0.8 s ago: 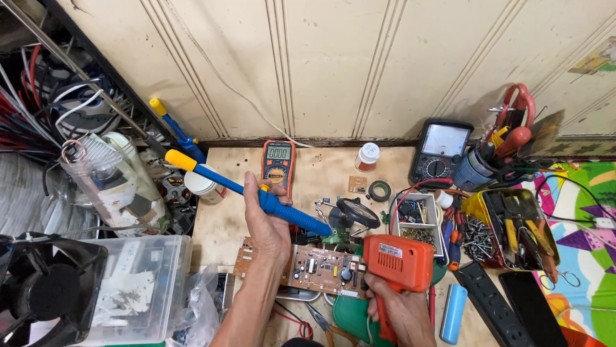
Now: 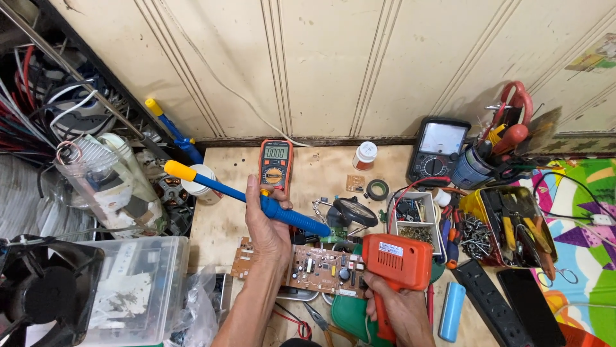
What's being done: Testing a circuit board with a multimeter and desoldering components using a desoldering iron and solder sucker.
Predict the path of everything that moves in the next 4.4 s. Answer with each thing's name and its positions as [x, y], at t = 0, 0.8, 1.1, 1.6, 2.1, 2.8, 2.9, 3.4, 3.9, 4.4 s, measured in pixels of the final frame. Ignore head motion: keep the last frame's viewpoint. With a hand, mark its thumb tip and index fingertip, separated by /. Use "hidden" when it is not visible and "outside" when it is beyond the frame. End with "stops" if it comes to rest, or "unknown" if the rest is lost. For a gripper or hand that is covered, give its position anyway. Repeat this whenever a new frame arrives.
blue solder sucker with yellow plunger: [250, 200] [251, 202] [252, 203] [248, 205] [248, 205] [250, 207] [251, 210] [261, 211] [256, 196] outside
orange soldering gun: [395, 269] [396, 269] [395, 269] [395, 268] [395, 268] [395, 268] [395, 268] [394, 267] [442, 300] [504, 285]
left hand: [251, 179]/[268, 187] [251, 181]/[269, 189] [251, 182]/[269, 189] [246, 185]/[264, 192] [246, 186]/[264, 193] [254, 187]/[270, 195] [257, 189]/[273, 198] [277, 191]/[278, 205] [274, 231]/[262, 210] outside
right hand: [367, 272]/[365, 286] [367, 272]/[366, 287] [367, 273]/[365, 286] [367, 272]/[364, 278] [366, 272]/[364, 279] [367, 272]/[365, 275] [367, 271]/[365, 277] [366, 271]/[365, 276] [404, 296]/[397, 311] [454, 279]/[442, 279]

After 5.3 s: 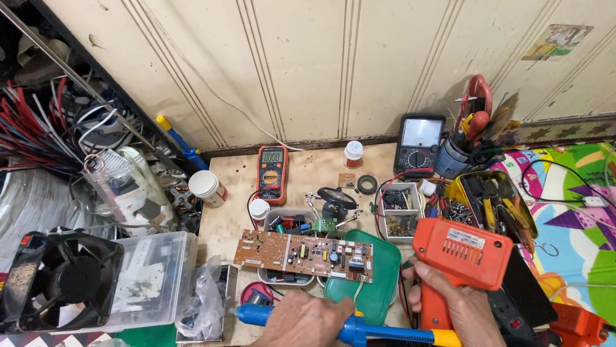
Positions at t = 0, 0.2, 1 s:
orange soldering gun: [457, 262] [443, 263] [447, 273]
left hand: [353, 337]/[333, 322] [360, 332]/[356, 319] [319, 319]/[322, 319]
right hand: [420, 263]/[408, 268] [406, 265]/[398, 257] [405, 276]/[398, 261]

